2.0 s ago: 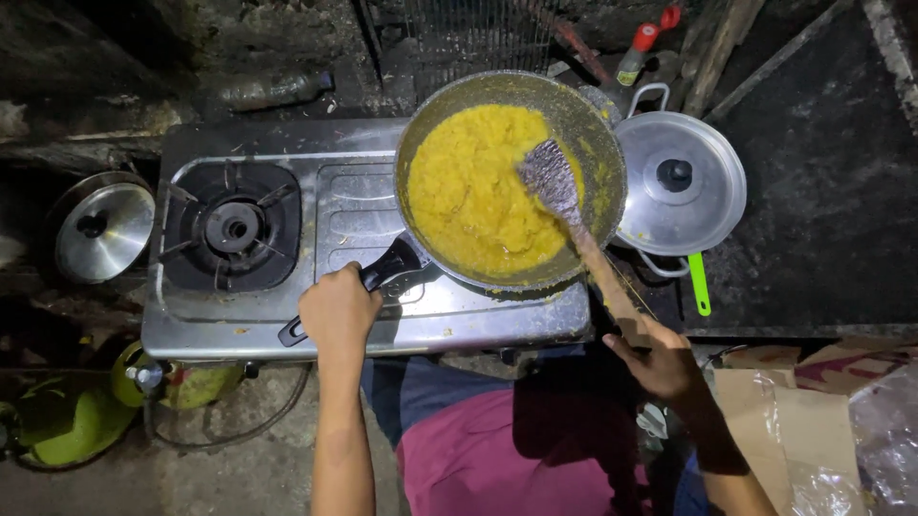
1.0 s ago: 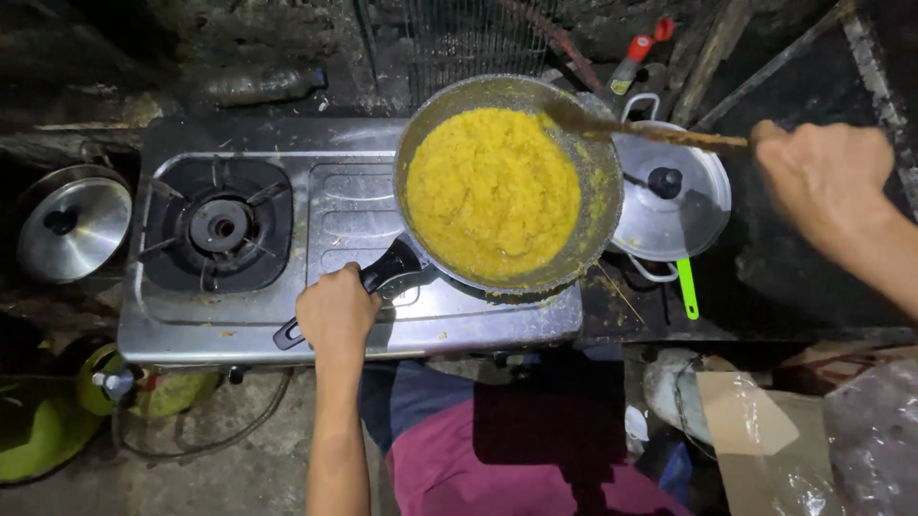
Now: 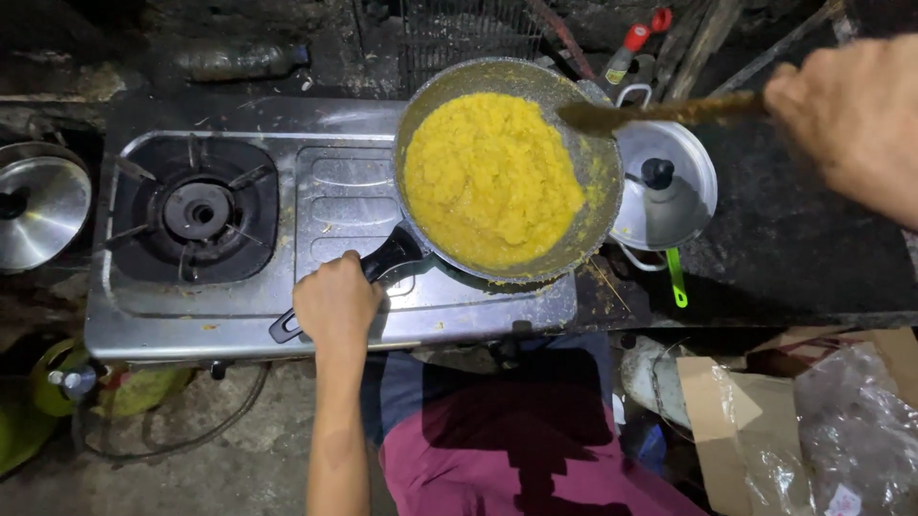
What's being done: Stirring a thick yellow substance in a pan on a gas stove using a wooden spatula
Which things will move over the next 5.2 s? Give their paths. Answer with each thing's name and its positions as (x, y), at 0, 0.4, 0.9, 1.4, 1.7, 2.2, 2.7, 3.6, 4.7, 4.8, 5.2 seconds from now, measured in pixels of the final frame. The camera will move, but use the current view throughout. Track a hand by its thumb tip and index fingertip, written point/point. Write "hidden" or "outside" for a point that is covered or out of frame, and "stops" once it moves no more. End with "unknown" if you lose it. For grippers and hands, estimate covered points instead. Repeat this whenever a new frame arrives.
wooden spatula: (674, 112) (690, 129) (675, 219) (603, 286) (536, 274) (532, 231) (544, 243) hidden (553, 217) (494, 251) (605, 283)
right hand: (815, 107)/(812, 109) (814, 125)/(810, 141) (800, 223)/(796, 218) (666, 341)/(683, 346) (587, 340)/(579, 322) (564, 343)/(546, 348) (575, 351)/(569, 349) (568, 57)/(550, 80) (522, 214)/(532, 255) (503, 303)/(565, 253) (726, 311)/(712, 291)

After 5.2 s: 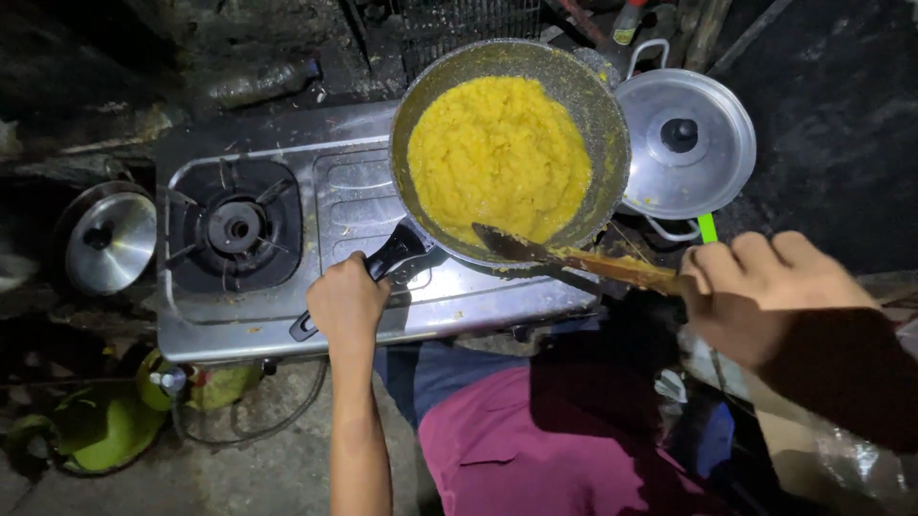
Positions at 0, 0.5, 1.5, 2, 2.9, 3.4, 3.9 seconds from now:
wooden spatula: (588, 262) (600, 235) (679, 164) (621, 173) (598, 188) stops
right hand: (718, 279)/(700, 260) (712, 258)/(728, 246) (759, 184)/(827, 181) (679, 191)/(697, 185) (652, 205)/(663, 191) (649, 213)/(660, 200) (650, 216)/(659, 209)

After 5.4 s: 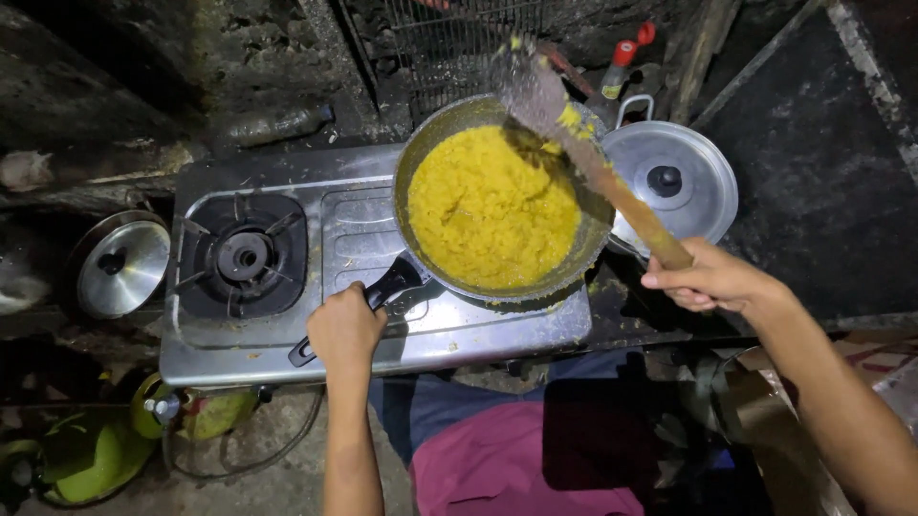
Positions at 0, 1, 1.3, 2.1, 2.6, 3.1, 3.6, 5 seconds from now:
wooden spatula: (602, 175) (581, 201) (577, 198) (659, 152) (584, 259) (567, 263) (565, 262) (564, 212)
right hand: (644, 286)/(662, 287) (665, 255)/(669, 232) (669, 249)/(678, 237) (779, 157)/(818, 157) (668, 276)/(681, 280) (626, 294)/(641, 294) (617, 298)/(630, 300) (624, 290)/(640, 315)

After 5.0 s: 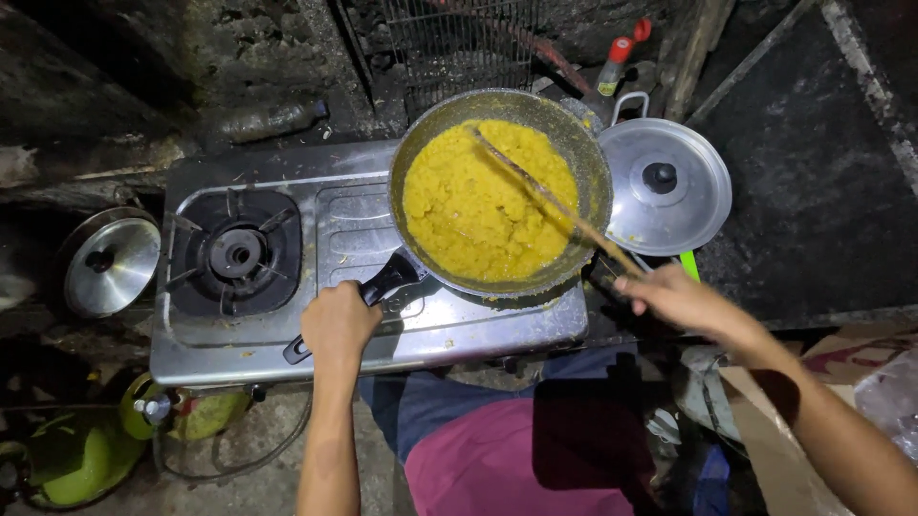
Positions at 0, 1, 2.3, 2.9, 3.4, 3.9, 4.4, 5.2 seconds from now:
wooden spatula: (559, 206) (631, 152) (569, 230) (561, 219) (560, 209) (606, 200) (634, 163) (566, 170)
right hand: (620, 284)/(635, 309) (725, 169)/(772, 159) (620, 255)/(635, 255) (618, 279)/(636, 290) (608, 290)/(648, 286) (681, 235)/(714, 236) (738, 172)/(736, 192) (620, 177)/(643, 171)

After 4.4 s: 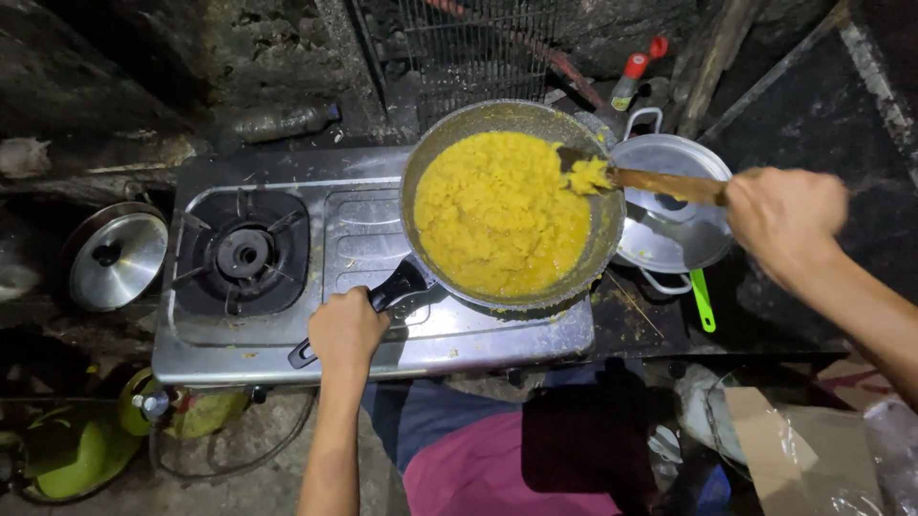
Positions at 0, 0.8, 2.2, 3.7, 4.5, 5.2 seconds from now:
wooden spatula: (648, 181) (578, 184) (604, 178) (636, 153) (587, 230) (602, 245)
right hand: (754, 195)/(751, 214) (633, 193)/(656, 189) (686, 190)/(696, 195) (747, 151)/(749, 161) (650, 257)/(667, 261) (707, 244)/(725, 260)

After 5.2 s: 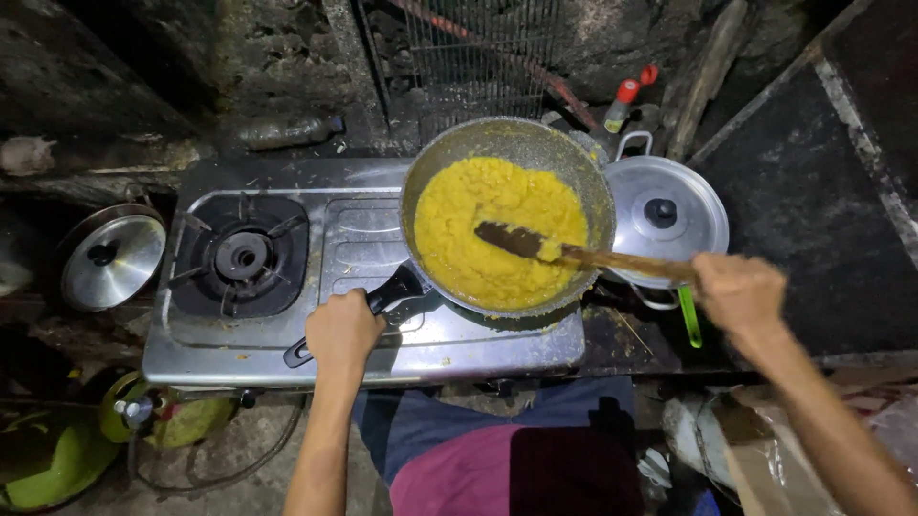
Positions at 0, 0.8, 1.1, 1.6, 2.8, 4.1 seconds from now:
wooden spatula: (595, 258) (625, 166) (652, 207) (618, 266) (552, 289) (537, 254)
right hand: (695, 259)/(713, 275) (738, 131)/(739, 134) (759, 173)/(775, 169) (700, 268)/(712, 262) (605, 327)/(618, 329) (587, 331)/(615, 339)

